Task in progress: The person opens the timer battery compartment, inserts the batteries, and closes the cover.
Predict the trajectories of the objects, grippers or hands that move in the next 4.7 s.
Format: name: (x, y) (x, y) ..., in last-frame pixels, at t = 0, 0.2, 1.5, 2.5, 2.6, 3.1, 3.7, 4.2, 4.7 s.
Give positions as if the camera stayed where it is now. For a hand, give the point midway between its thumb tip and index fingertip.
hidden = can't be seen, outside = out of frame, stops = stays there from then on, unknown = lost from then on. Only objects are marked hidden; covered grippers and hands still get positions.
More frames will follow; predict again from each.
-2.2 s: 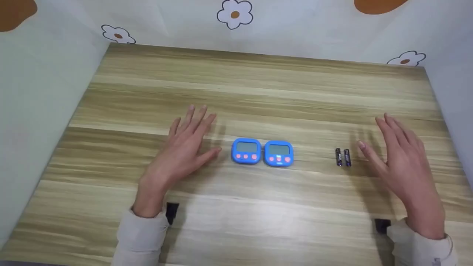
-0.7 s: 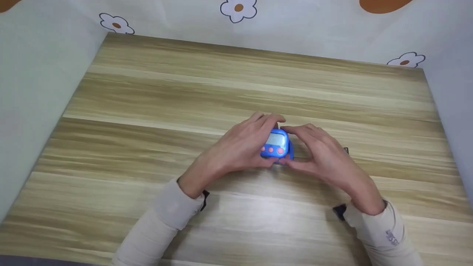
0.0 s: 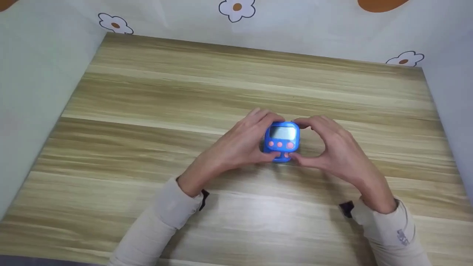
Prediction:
blue digital timer: (282, 137) (282, 133) (294, 131) (292, 135) (292, 134) (290, 138) stops
left hand: (279, 141) (280, 139) (288, 135) (291, 136) (292, 137) (291, 132) (288, 130) (292, 132) (293, 133)
right hand: (289, 143) (289, 139) (304, 135) (297, 140) (297, 140) (294, 143) (291, 143) (293, 144) (302, 142)

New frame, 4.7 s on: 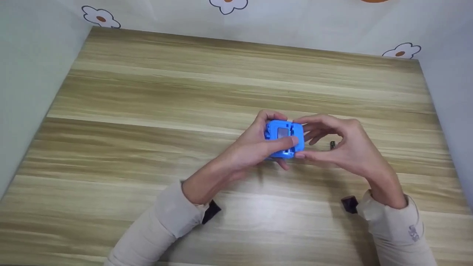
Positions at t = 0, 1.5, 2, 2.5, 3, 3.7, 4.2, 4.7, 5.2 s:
dark AAA battery: (333, 145) (306, 140) (297, 137) (294, 138) (293, 137) (296, 140) (296, 142) hidden hidden
blue battery cover: (299, 137) (315, 142) (315, 142) (315, 142) (315, 142) (316, 144) (304, 143) (300, 143) (298, 142)
left hand: (288, 130) (292, 135) (293, 135) (291, 136) (290, 132) (292, 136) stops
right hand: (297, 140) (306, 146) (296, 142) (292, 143) (310, 142) (313, 148) (304, 148) (299, 148) (296, 148)

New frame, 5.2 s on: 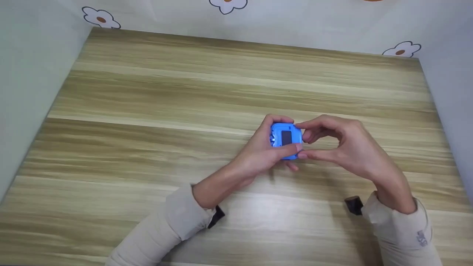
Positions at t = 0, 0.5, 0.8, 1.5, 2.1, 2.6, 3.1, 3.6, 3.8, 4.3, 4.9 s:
blue digital timer: (286, 140) (285, 139) (285, 137) (283, 135) (285, 137) (291, 135) (296, 128) (295, 127) (294, 126) (297, 128) (292, 128)
blue battery cover: (299, 140) (298, 138) (296, 136) (294, 133) (298, 137) (304, 134) (308, 128) (308, 127) (307, 127) (309, 128) (301, 119)
left hand: (295, 137) (295, 136) (295, 132) (292, 128) (285, 130) (290, 135) (293, 133) (291, 130) (289, 129) (288, 129) (292, 131)
right hand: (297, 146) (298, 146) (300, 142) (300, 139) (287, 141) (293, 139) (300, 133) (302, 134) (301, 134) (305, 134) (308, 137)

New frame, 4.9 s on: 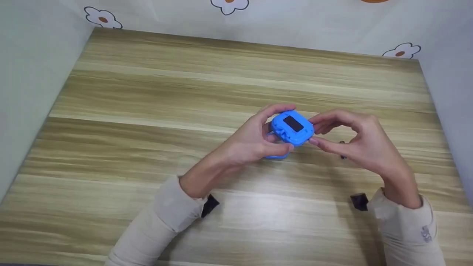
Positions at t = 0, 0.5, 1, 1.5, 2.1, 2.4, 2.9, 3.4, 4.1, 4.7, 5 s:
blue digital timer: (293, 128) (290, 142) (293, 135) (293, 134) (292, 134) (295, 130) (295, 131) (253, 135) (210, 137) stops
blue digital timer: (276, 155) (276, 155) (276, 155) (276, 155) (276, 155) (276, 155) (276, 155) (276, 155) (276, 155) (276, 155) (274, 145)
blue battery cover: (302, 119) (303, 144) (301, 140) (295, 143) hidden hidden hidden hidden hidden hidden hidden
left hand: (293, 131) (292, 135) (290, 133) (291, 135) (294, 136) (293, 132) (293, 134) (254, 139) (215, 140) (247, 140) (266, 147)
right hand: (308, 137) (299, 143) (303, 140) (301, 141) (297, 138) (298, 137) (299, 137) (260, 139) (219, 141) (266, 133) (276, 149)

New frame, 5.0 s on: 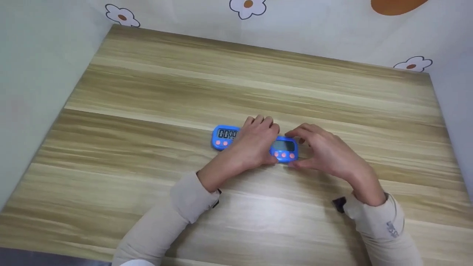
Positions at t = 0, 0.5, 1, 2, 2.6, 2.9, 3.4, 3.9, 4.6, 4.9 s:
blue digital timer: (285, 149) (292, 141) (308, 131) (306, 133) (300, 122) (301, 125) (301, 128) (306, 129) (298, 132) (301, 135)
blue battery cover: hidden hidden hidden hidden (298, 131) (299, 135) (301, 137) (308, 136) (307, 132) (311, 135)
left hand: (276, 151) (283, 143) (300, 134) (298, 138) (299, 125) (301, 129) (298, 130) (300, 133) (297, 135) (300, 139)
right hand: (286, 154) (294, 147) (312, 137) (307, 136) (306, 131) (309, 134) (309, 135) (314, 134) (303, 138) (306, 141)

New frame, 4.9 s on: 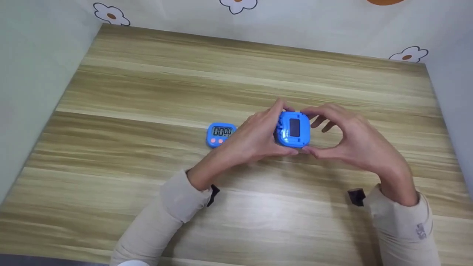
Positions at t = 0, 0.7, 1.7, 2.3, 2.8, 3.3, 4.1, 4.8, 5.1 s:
blue digital timer: (293, 129) (297, 126) (291, 127) (284, 124) (288, 127) (287, 125) (286, 122) (290, 125) (290, 124)
blue battery cover: (305, 129) (309, 126) (302, 125) (296, 125) (301, 128) (302, 123) (310, 128) (310, 141) (310, 142)
left hand: (294, 134) (302, 131) (295, 121) (291, 118) (295, 122) (296, 120) (291, 126) stops
right hand: (300, 136) (309, 125) (301, 130) (294, 131) (296, 134) (301, 129) (304, 133) (303, 148) (303, 149)

